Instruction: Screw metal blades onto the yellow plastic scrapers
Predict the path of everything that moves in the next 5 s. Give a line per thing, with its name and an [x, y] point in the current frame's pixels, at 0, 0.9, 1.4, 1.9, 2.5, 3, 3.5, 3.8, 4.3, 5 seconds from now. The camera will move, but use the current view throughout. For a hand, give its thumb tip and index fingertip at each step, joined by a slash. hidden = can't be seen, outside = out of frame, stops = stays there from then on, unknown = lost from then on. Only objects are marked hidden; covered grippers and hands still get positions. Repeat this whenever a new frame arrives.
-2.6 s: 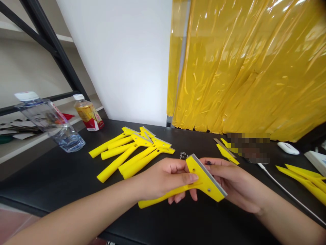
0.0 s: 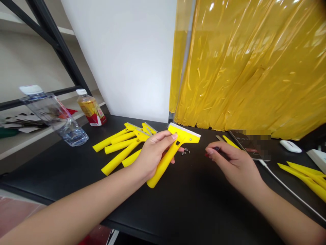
right hand: [206, 151]/[205, 153] [201, 157]/[198, 156] [209, 151]/[207, 151] [211, 149]/[210, 150] [210, 149]/[209, 151] [210, 150]/[208, 150] [208, 150]/[207, 152] [208, 151]/[207, 152] [209, 150]/[208, 152] [212, 152]/[210, 153]

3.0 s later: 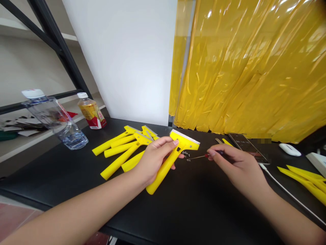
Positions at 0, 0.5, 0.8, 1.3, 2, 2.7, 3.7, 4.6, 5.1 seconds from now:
yellow scraper with blade: [170, 160] [170, 160] [170, 160] [170, 161] [169, 161] [175, 177] [168, 178] [165, 174] [164, 173]
small red-handled screwdriver: [208, 155] [207, 158] [208, 158] [208, 157] [210, 158] [213, 154] [209, 160] [205, 161] [203, 159]
tiny metal screw: hidden [190, 163] [190, 163] [190, 163] [192, 163] [188, 157] [185, 155] [181, 150] [179, 148]
left hand: [180, 141]/[179, 145] [180, 141]/[179, 145] [180, 141]/[179, 145] [179, 141]/[179, 146] [178, 142]/[177, 146] [189, 159]/[186, 164] [186, 156]/[182, 163] [181, 152]/[178, 157] [181, 151]/[177, 156]
right hand: [210, 153]/[208, 154] [208, 154]/[207, 156] [208, 155]/[207, 155] [209, 154]/[208, 155] [212, 156]/[210, 156] [219, 155]/[217, 151] [213, 168]/[215, 166] [208, 168]/[209, 164] [207, 167]/[208, 162]

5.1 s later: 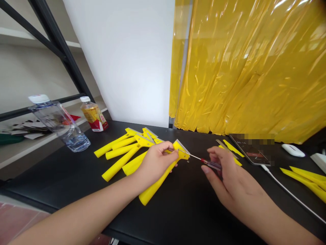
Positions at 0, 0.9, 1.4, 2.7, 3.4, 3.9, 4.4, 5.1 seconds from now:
yellow scraper with blade: [164, 175] [165, 175] [164, 175] [155, 169] [168, 174] [166, 176] [139, 175] [139, 175]
small red-handled screwdriver: [203, 161] [202, 161] [200, 163] [203, 155] [249, 154] outside [269, 169] [224, 142]
yellow scraper handle: [310, 186] [310, 186] [310, 186] [310, 186] [310, 186] outside [270, 171] [177, 164]
yellow clamp plate: [232, 158] [232, 158] [232, 158] [232, 158] [232, 158] [232, 158] [232, 158] [226, 152]
dull metal blade: [226, 148] [226, 148] [226, 148] [226, 148] [226, 148] [226, 148] [226, 148] [232, 156]
left hand: [181, 152]/[177, 158] [180, 153]/[177, 157] [181, 154]/[178, 160] [170, 156]/[174, 144] [176, 174]/[183, 172] [177, 172]/[179, 176] [205, 181]/[210, 165] [183, 139]/[184, 151]
right hand: [207, 168]/[207, 164] [204, 168]/[206, 165] [202, 164]/[207, 178] [206, 160]/[204, 162] [249, 157]/[241, 150] outside [237, 167]/[253, 176] [216, 145]/[223, 156]

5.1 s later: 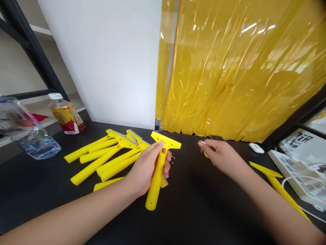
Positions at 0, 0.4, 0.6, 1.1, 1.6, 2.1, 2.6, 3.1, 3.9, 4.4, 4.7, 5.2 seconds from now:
small red-handled screwdriver: [205, 144] [206, 148] [202, 151] [205, 157] [201, 150] [201, 148] [201, 139] [190, 155] [193, 157] [191, 159] [192, 161] [205, 159]
yellow scraper handle: [160, 167] [153, 169] [150, 171] [157, 172] [156, 174] [156, 177] [157, 182] [160, 190] [160, 186] [160, 185] stops
yellow clamp plate: [206, 153] [205, 151] [200, 154] [200, 160] [208, 175] stops
shiny metal blade: hidden hidden hidden [197, 155] [197, 155] [195, 152] [200, 148] [189, 165] [181, 158] [181, 162] [181, 162] [185, 155]
dull metal blade: [211, 157] [213, 160] [211, 162] [210, 165] [207, 164] [207, 164] [204, 160] stops
left hand: [167, 142]/[168, 154] [167, 146]/[165, 158] [166, 145]/[166, 159] [169, 147]/[168, 162] [171, 150]/[169, 163] [173, 153]/[170, 163] [177, 156]/[171, 165] [183, 167]/[176, 178] [179, 159]/[174, 173] stops
right hand: [198, 147]/[204, 157] [205, 155]/[209, 155] [204, 157]/[208, 158] [202, 164]/[206, 163] [197, 157]/[201, 159] [197, 156]/[199, 155] [198, 144]/[200, 150] [186, 158]/[190, 165] [187, 157]/[186, 158] [188, 161]/[190, 169] [186, 163]/[188, 168] [191, 158]/[189, 161]

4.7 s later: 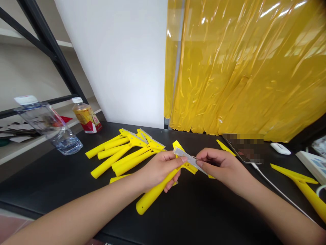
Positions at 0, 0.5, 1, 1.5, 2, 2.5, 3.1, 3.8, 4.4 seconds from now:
small red-handled screwdriver: [203, 160] [217, 158] [209, 159] [210, 166] [208, 167] [221, 166] [214, 157] [204, 155] [201, 155]
yellow scraper handle: [167, 180] [167, 179] [168, 189] [168, 194] [167, 197] [168, 189] stops
yellow clamp plate: [212, 176] [212, 176] hidden hidden hidden [217, 175] [212, 167] [196, 170] [192, 171]
shiny metal blade: [191, 161] [194, 153] [201, 173] [199, 176] [197, 177] [191, 166] [190, 166] [190, 170] [196, 168]
left hand: [188, 157]/[182, 170] [186, 157]/[181, 171] [197, 173]/[187, 179] [200, 180]/[186, 189] [198, 178]/[185, 191] [192, 168]/[182, 185] [191, 167]/[182, 183] [189, 169]/[187, 184] [194, 175]/[190, 184]
right hand: [196, 161]/[198, 167] [201, 156]/[199, 160] [196, 159]/[196, 152] [194, 163]/[195, 158] [193, 164]/[193, 159] [220, 175]/[221, 169] [202, 163]/[214, 167] [190, 164]/[197, 169] [193, 160]/[197, 169]

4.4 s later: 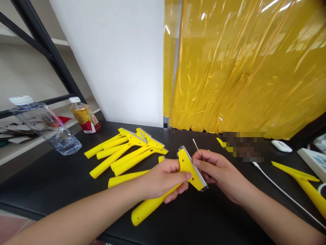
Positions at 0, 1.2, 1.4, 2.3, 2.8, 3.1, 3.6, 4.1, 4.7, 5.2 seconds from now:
small red-handled screwdriver: [200, 154] [207, 149] [206, 150] [188, 168] [208, 153] [211, 158] [212, 161] [212, 162] [209, 162] [205, 161]
yellow scraper handle: [167, 191] [167, 180] [166, 178] [165, 177] [167, 178] [169, 176] [169, 176] [168, 175] [168, 177] [170, 182]
yellow clamp plate: [192, 170] [187, 150] [186, 151] [178, 152] [181, 152] [182, 151] [181, 150] [182, 150] [182, 153] [187, 158]
shiny metal blade: [196, 167] [190, 145] [188, 147] [180, 145] [182, 146] [184, 145] [183, 144] [183, 144] [183, 145] [187, 150]
left hand: [194, 175]/[190, 183] [189, 156]/[185, 146] [188, 150]/[186, 163] [179, 148]/[182, 169] [182, 151]/[183, 168] [184, 149]/[184, 166] [183, 148]/[183, 164] [184, 149]/[182, 163] [183, 149]/[182, 165] [186, 154]/[186, 175]
right hand: [193, 159]/[197, 168] [197, 158]/[202, 166] [196, 157]/[200, 166] [189, 168]/[185, 168] [192, 157]/[195, 166] [197, 156]/[201, 165] [205, 146]/[201, 165] [206, 147]/[204, 164] [199, 154]/[202, 174] [196, 163]/[200, 173]

